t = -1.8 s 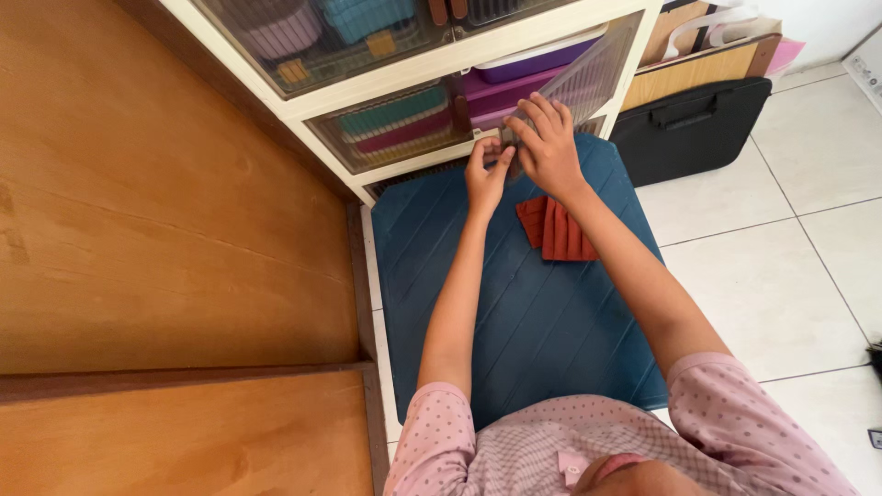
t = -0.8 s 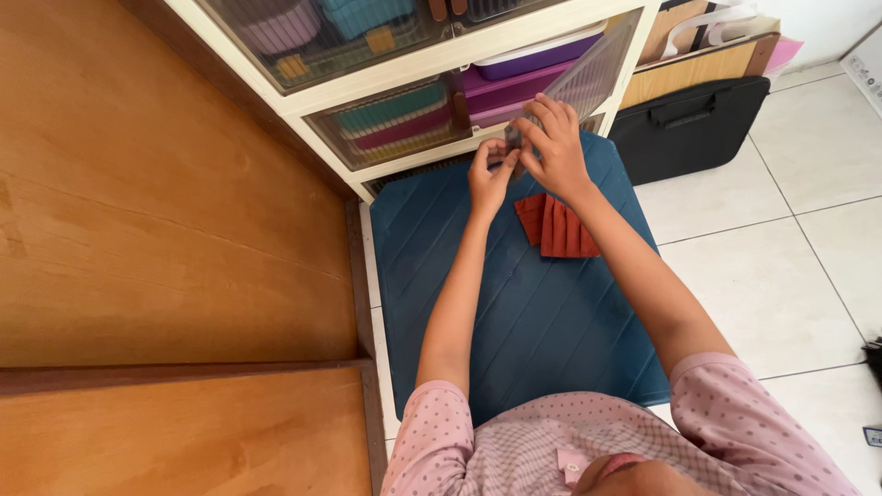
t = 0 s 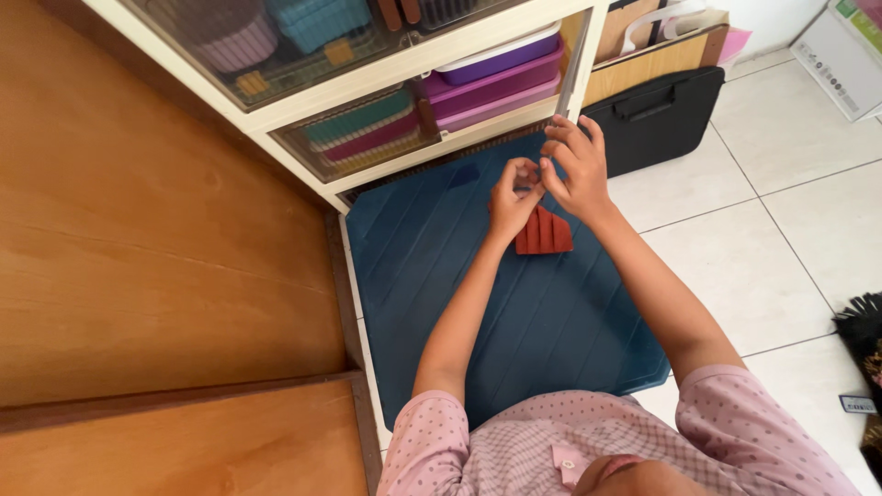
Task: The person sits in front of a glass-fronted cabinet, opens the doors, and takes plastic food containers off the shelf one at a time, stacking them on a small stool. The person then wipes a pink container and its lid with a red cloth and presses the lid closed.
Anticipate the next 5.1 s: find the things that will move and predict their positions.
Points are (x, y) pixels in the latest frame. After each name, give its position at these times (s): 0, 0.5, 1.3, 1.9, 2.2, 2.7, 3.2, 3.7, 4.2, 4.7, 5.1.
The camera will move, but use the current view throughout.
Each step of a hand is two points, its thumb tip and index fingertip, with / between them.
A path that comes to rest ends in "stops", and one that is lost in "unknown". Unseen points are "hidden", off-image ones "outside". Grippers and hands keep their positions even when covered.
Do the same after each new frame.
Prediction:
translucent ribbed cabinet door: (566, 99) (594, 109) (636, 88) (638, 87) (646, 93) (609, 96) stops
left hand: (548, 182)/(534, 167) (587, 187)/(585, 161) (650, 142)/(643, 88) (634, 142)/(622, 89) (571, 134)/(555, 87) (441, 109)/(410, 79) (433, 109)/(415, 72) (430, 111)/(415, 73) (436, 107)/(414, 76) stops
right hand: (543, 160)/(545, 153) (611, 149)/(606, 136) (673, 114)/(677, 81) (663, 115)/(668, 85) (610, 117)/(619, 77) (462, 98)/(465, 74) (430, 93)/(428, 84) (430, 93)/(430, 85) (432, 98)/(427, 93) (450, 128)/(446, 122) (446, 125)/(445, 121)

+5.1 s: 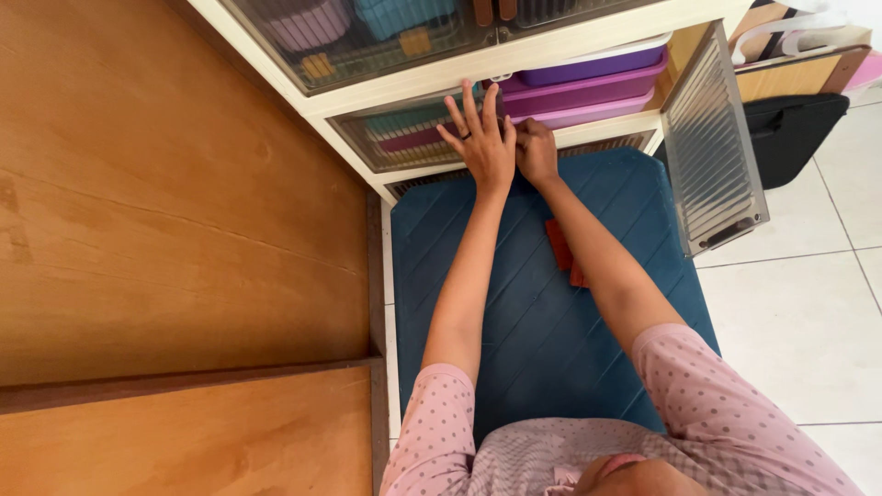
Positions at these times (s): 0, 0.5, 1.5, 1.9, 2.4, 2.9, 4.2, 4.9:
translucent ribbed cabinet door: (420, 127) (419, 145) (366, 191) (352, 194) (333, 203) (331, 204) (345, 210) (345, 210)
left hand: (507, 115)/(493, 87) (505, 149)/(490, 119) (411, 252)/(397, 235) (356, 269)/(346, 256) (308, 276)/(296, 264) (313, 272)/(281, 264) (381, 153)/(357, 133) (374, 106)/(350, 100)
right hand: (509, 138)/(509, 133) (503, 159)/(503, 157) (427, 259)/(411, 244) (404, 270)/(370, 259) (377, 278)/(334, 266) (372, 281)/(320, 268) (455, 139)/(461, 99) (455, 108)/(474, 67)

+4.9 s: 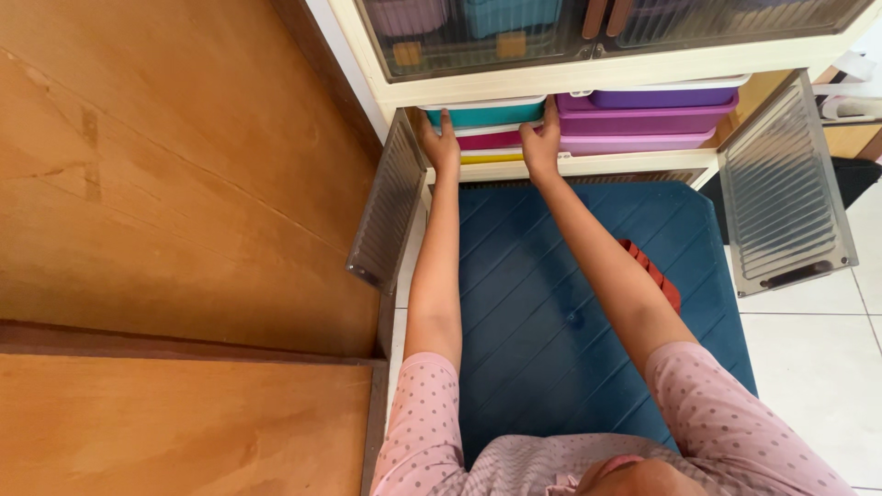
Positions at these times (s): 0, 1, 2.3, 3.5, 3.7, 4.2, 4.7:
teal container with white lid: (485, 112) (483, 131) (487, 227) (489, 237) stops
left hand: (443, 106)/(418, 95) (442, 135)/(422, 134) (451, 262)/(428, 254) (452, 273)/(413, 265) (448, 268)/(409, 253) (454, 167)/(428, 142) (448, 132)/(413, 123)
right hand: (524, 122)/(550, 85) (530, 134)/(547, 120) (534, 258)/(553, 243) (537, 267)/(556, 248) (542, 250)/(559, 228) (528, 164)/(548, 138) (526, 122)/(553, 109)

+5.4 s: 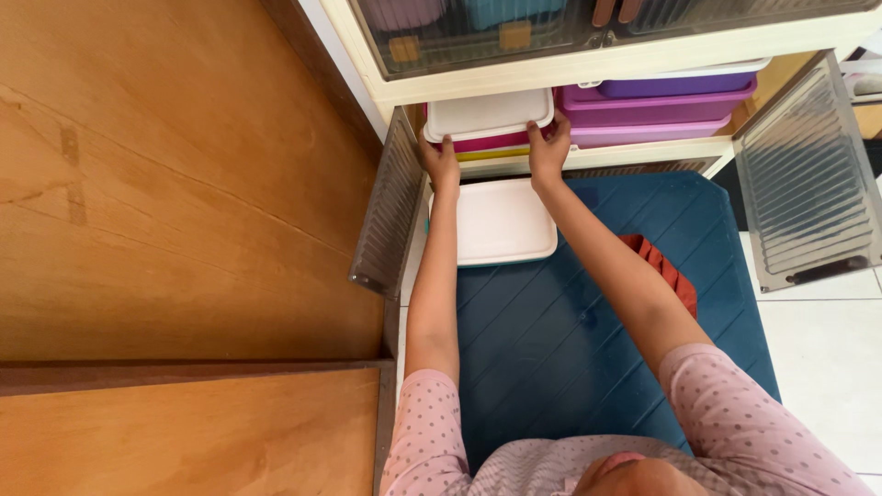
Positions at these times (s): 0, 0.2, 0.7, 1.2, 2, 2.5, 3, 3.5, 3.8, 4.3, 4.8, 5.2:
pink container with white lid: (489, 118) (490, 120) (493, 147) (491, 193) (490, 219) stops
yellow container with white lid: (493, 153) (493, 153) (493, 153) (493, 153) (493, 153) (493, 153) (493, 153) (490, 141) (488, 131) stops
left hand: (447, 133)/(426, 120) (447, 138)/(424, 126) (448, 187)/(427, 171) (445, 239)/(422, 222) (446, 269)/(424, 251) (443, 270)/(415, 252) (438, 233)/(416, 206) (430, 131)/(430, 125) (432, 119)/(424, 124) (441, 110)/(430, 119) (449, 130)/(429, 123) (451, 135)/(440, 122)
right hand: (530, 119)/(549, 105) (531, 125)/(549, 112) (540, 181)/(558, 166) (537, 234)/(558, 219) (536, 265)/(558, 250) (542, 267)/(566, 245) (573, 211)/(595, 186) (551, 142)/(545, 137) (532, 128)/(531, 135) (526, 128)/(530, 126) (529, 130)/(537, 124) (532, 124)/(540, 120)

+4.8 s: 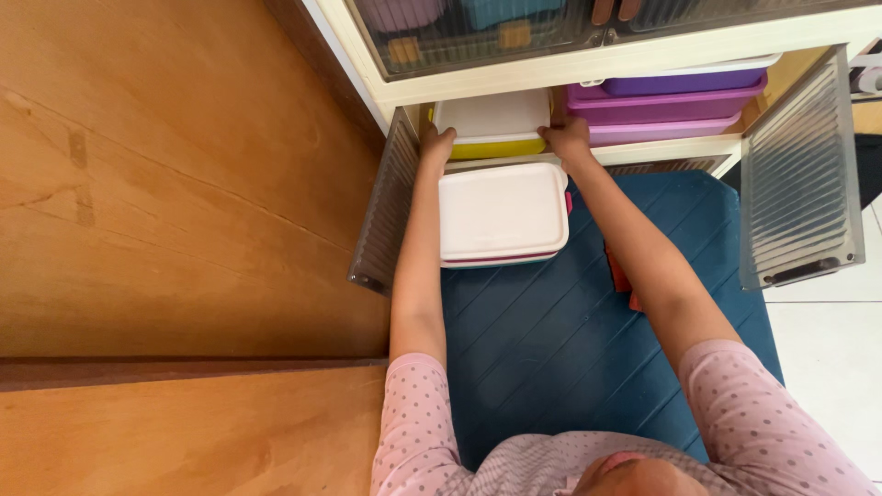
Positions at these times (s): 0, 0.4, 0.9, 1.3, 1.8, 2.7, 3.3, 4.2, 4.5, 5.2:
yellow container with white lid: (492, 121) (488, 123) (498, 126) (491, 153) (492, 207) (490, 218) (478, 214) stops
dark purple container with white lid: (686, 77) (686, 77) (686, 77) (686, 77) (686, 77) (686, 77) (686, 77) (686, 77) (686, 77) (669, 106)
left hand: (455, 127)/(436, 119) (457, 131)/(447, 119) (464, 152)/(454, 129) (455, 199)/(443, 174) (458, 267)/(441, 237) (463, 285)/(430, 251) (580, 293)/(557, 249) (626, 181)/(606, 144) (625, 144)/(598, 106) (622, 124)/(592, 88)
right hand: (535, 127)/(543, 121) (537, 121)/(546, 117) (561, 125)/(562, 119) (559, 169)/(563, 156) (564, 242)/(569, 222) (559, 263)/(570, 245) (672, 232)/(684, 222) (756, 177)/(773, 154) (740, 146)/(779, 107) (730, 140)/(769, 82)

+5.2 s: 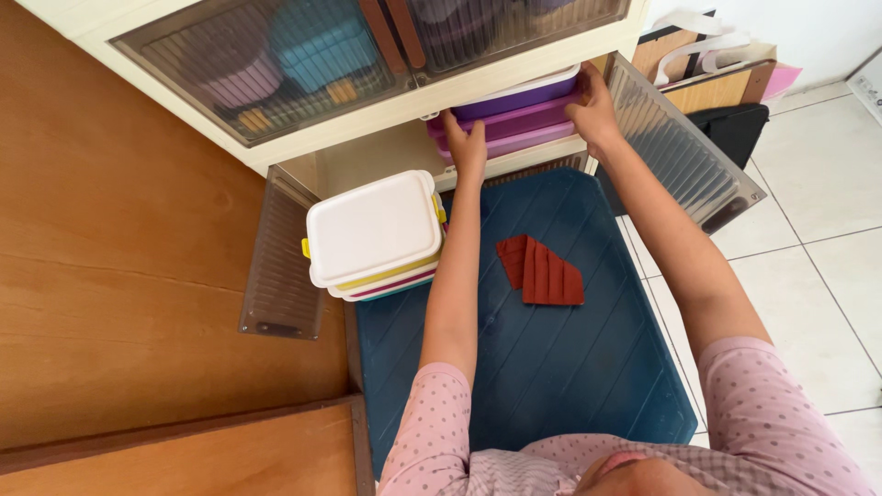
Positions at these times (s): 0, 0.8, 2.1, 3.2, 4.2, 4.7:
dark purple container with white lid: (514, 95) (515, 104) (534, 192) (538, 221) stops
left hand: (478, 120)/(444, 98) (484, 143)/(444, 108) (504, 263)/(472, 229) (519, 286)/(482, 256) (506, 191)/(461, 167) (457, 140)/(417, 136)
right hand: (565, 110)/(579, 55) (576, 84)/(583, 81) (595, 213)/(607, 201) (598, 241)/(609, 230) (576, 165)/(595, 134) (565, 95)/(591, 75)

